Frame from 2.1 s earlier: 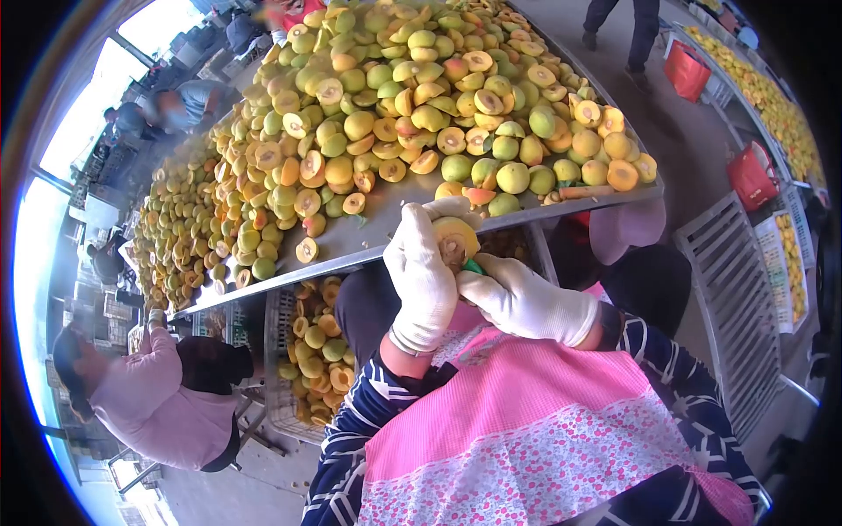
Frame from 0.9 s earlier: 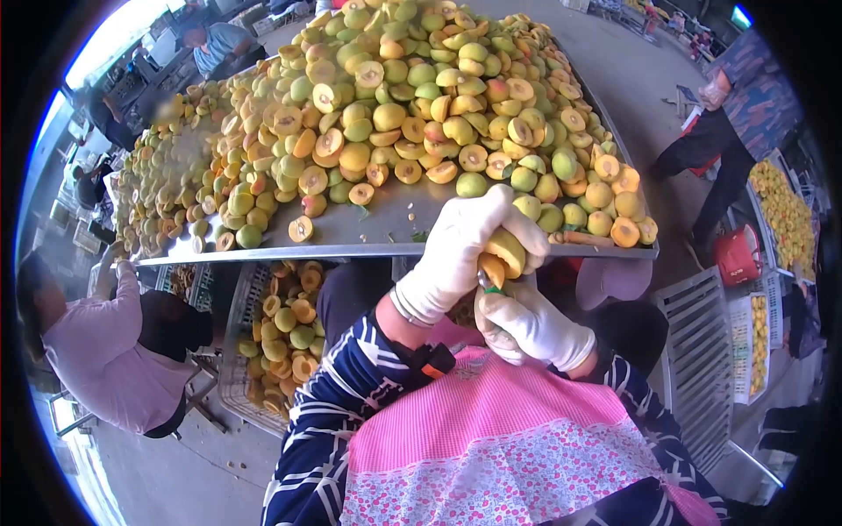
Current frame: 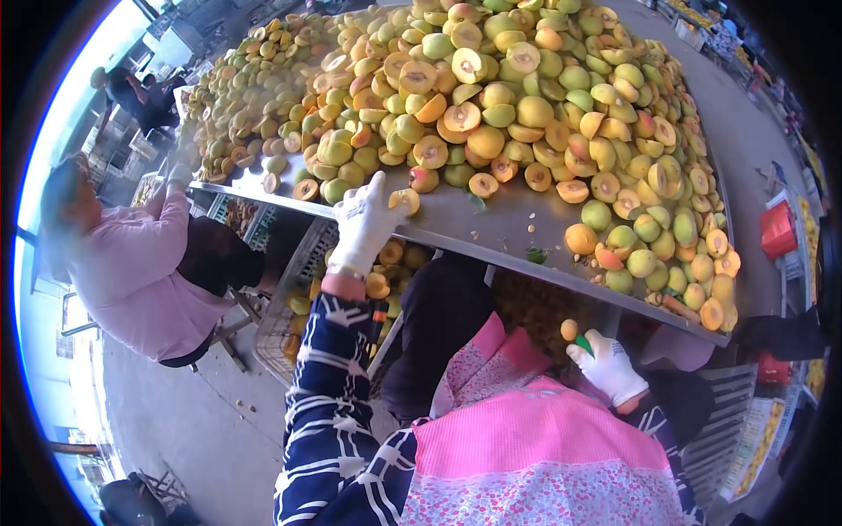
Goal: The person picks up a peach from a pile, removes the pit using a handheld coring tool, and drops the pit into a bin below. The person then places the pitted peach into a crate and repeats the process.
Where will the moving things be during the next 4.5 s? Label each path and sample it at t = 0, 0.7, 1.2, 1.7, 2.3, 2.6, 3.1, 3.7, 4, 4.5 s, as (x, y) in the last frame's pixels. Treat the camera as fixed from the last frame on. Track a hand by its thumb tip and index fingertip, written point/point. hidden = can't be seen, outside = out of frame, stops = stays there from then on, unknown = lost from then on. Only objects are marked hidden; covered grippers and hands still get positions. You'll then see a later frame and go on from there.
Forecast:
green-handled coring tool: (583, 343) (602, 346) (604, 373) (610, 400) (583, 345) (596, 350) (604, 356) (645, 372) (653, 381) (646, 383)
yellow peach half: (404, 203) (543, 287) (602, 346) (618, 357) hidden hidden hidden hidden hidden hidden
yellow-orange peach half: (483, 185) (483, 185) (483, 185) (483, 185) (483, 185) (483, 185) (522, 213) (596, 272) (642, 317) (656, 366)
left hand: (399, 204)/(382, 187) (559, 271)/(568, 247) (622, 320)/(639, 321) (649, 328)/(655, 356) (385, 213)/(372, 201) (435, 175)/(424, 169) (484, 185)/(480, 176) (592, 193)/(619, 219) (660, 283)/(665, 295) (669, 316)/(675, 349)
right hand: (572, 352)/(582, 346) (597, 362)/(590, 351) (594, 394)/(580, 368) (611, 394)/(603, 435) (575, 355)/(584, 352) (587, 361)/(598, 359) (599, 370)/(600, 364) (638, 388)/(636, 377) (644, 403)/(642, 382) (637, 401)/(635, 377)

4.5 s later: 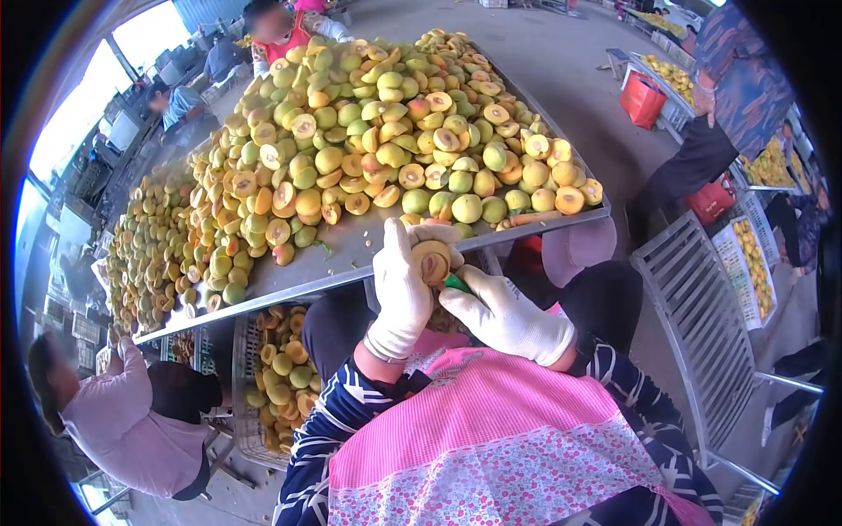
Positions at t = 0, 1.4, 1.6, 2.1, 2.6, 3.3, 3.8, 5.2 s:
green-handled coring tool: (454, 281) hidden hidden (488, 305) (438, 292) hidden hidden (516, 252)
yellow-orange peach half: (432, 262) hidden hidden (474, 249) (362, 269) hidden hidden hidden
left hand: (386, 221)/(451, 240) (463, 221)/(472, 202) (482, 235)/(475, 200) (469, 213)/(490, 242) (326, 238)/(378, 247) (377, 191)/(357, 200) (410, 198)/(399, 192) (482, 198)/(480, 176)
right hand: (446, 298)/(447, 284) (481, 276)/(481, 307) (491, 288)/(496, 324) (465, 282)/(484, 319) (439, 287)/(451, 323) (469, 311)/(464, 294) (465, 294)/(461, 289) (513, 265)/(508, 256)

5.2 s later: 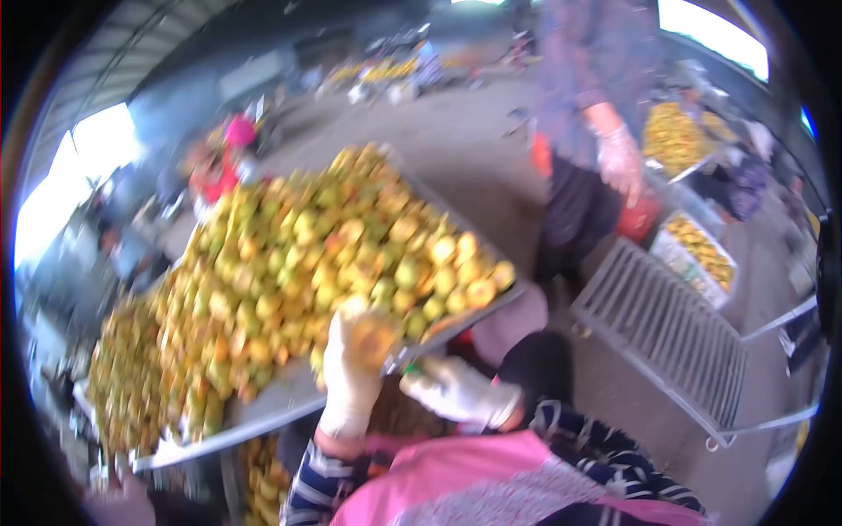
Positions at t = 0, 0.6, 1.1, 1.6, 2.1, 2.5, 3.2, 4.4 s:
green-handled coring tool: (412, 371) (393, 367) (381, 384) (366, 406) (405, 410) (404, 395) (357, 399) (349, 411)
large yellow peach half: (372, 338) (370, 354) (358, 365) (340, 366) hidden hidden hidden hidden
orange peach half: (345, 354) (345, 354) (345, 354) (345, 354) (345, 354) (343, 348) (333, 389) (332, 393)
peach pit with flesh: hidden (372, 358) (356, 373) (361, 392) hidden hidden hidden hidden
left hand: (375, 333)/(371, 315) (343, 332)/(373, 325) (336, 339)/(378, 343) (311, 340)/(358, 344) (253, 423)/(238, 417) (349, 354)/(337, 336) (300, 378)/(332, 363) (286, 367)/(344, 374)
right hand: (410, 382)/(407, 375) (386, 383)/(383, 369) (379, 399)/(375, 410) (368, 415)/(387, 434) (403, 417)/(416, 417) (401, 401)/(410, 401) (351, 414)/(361, 404) (347, 415)/(371, 436)

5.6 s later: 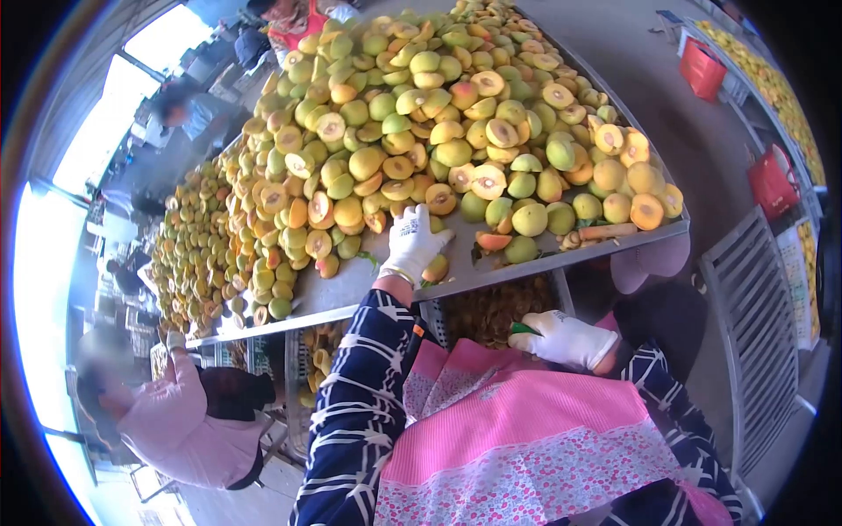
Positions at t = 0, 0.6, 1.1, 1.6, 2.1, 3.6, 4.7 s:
green-handled coring tool: (521, 327) (501, 326) (507, 335) (488, 354) (493, 360) (556, 318) (508, 366)
green-yellow peach half: (433, 226) (461, 314) (481, 353) (452, 341) (465, 345) hidden hidden
pale yellow peach half: (488, 181) (488, 181) (488, 181) (488, 181) (488, 181) (491, 176) (486, 349)
left hand: (444, 229)/(425, 209) (417, 304)/(476, 260) (468, 325)/(488, 296) (401, 317)/(458, 293) (423, 317)/(488, 312) (501, 186)/(482, 164) (442, 325)/(495, 307)
right hand: (514, 341)/(522, 337) (491, 352)/(498, 331) (486, 352)/(501, 336) (473, 379)/(479, 350) (483, 390)/(485, 378) (549, 337)/(552, 330) (501, 396)/(498, 376)

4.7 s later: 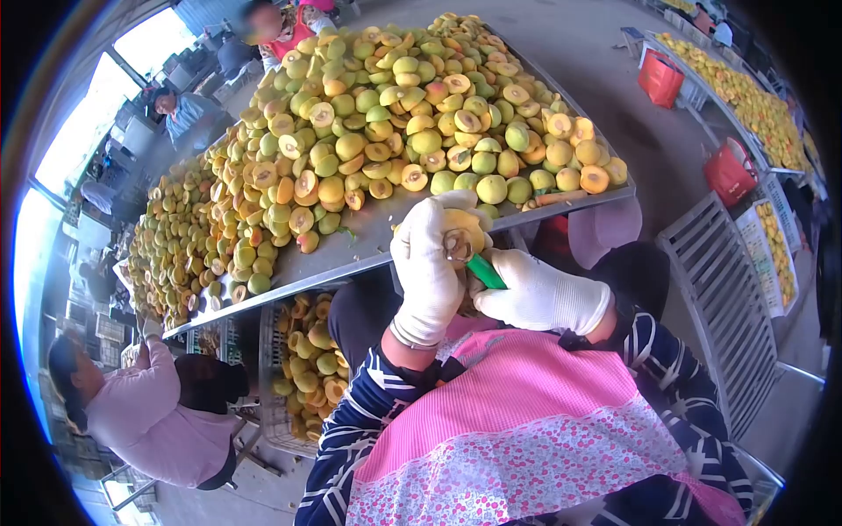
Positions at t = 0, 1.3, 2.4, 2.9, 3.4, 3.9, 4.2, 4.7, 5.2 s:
green-handled coring tool: (482, 270) (478, 274) (501, 279) (517, 248) (510, 212) (470, 266) (466, 275) (476, 274) (478, 279)
red-orange peach half: (460, 205) (460, 205) (460, 205) (464, 205) (467, 222) (438, 245) (437, 248) (458, 237) (463, 232)
left hand: (427, 203)/(467, 200) (445, 205)/(468, 200) (306, 301)/(290, 302) (465, 215)/(465, 195) (468, 241)/(470, 186) (401, 220)/(445, 207) (399, 217)/(444, 213) (425, 197)/(473, 216) (428, 192)/(486, 211)
right hand: (479, 297)/(474, 283) (479, 318)/(478, 317) (503, 300)/(509, 299) (508, 264)/(512, 264) (490, 237)/(476, 239) (460, 289)/(460, 266) (453, 294)/(449, 271) (468, 304)/(463, 299) (491, 321)/(485, 327)

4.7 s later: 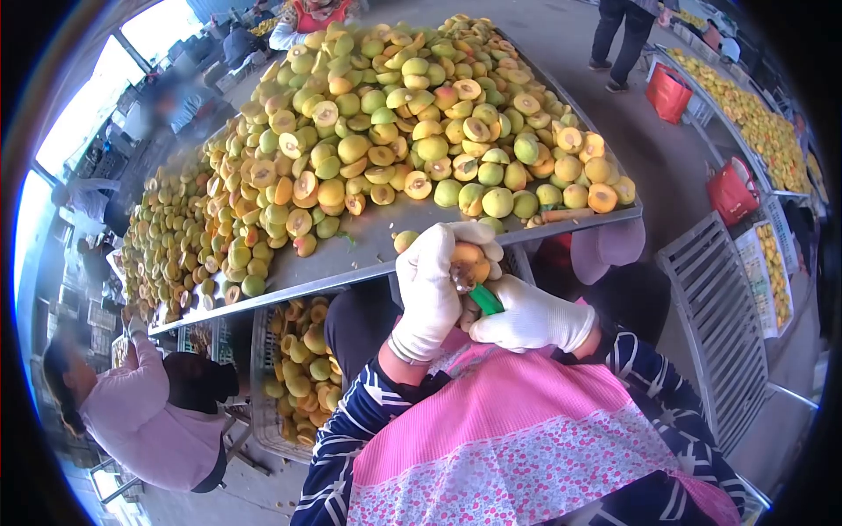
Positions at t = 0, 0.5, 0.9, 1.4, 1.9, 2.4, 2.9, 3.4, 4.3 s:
green-handled coring tool: (483, 299) (485, 307) (499, 295) (499, 294) (526, 237) (513, 244) (522, 270) (486, 281) (489, 284)
yellow peach half: (417, 185) (417, 185) (417, 185) (417, 185) (443, 192) (491, 259) (461, 243) (461, 257) (471, 257)
left hand: (437, 221)/(485, 241) (440, 215)/(500, 238) (314, 301)/(311, 302) (418, 190)/(404, 165) (453, 198)/(449, 188) (488, 233)/(497, 230) (474, 229)/(474, 214) (425, 225)/(467, 223) (436, 221)/(475, 225)
right hand: (473, 329)/(468, 324) (497, 351)/(490, 356) (496, 318)/(503, 310) (506, 311)/(499, 304) (515, 248)/(516, 240) (504, 252)/(510, 243) (513, 288)/(517, 267) (471, 296)/(470, 266) (477, 308)/(472, 298)

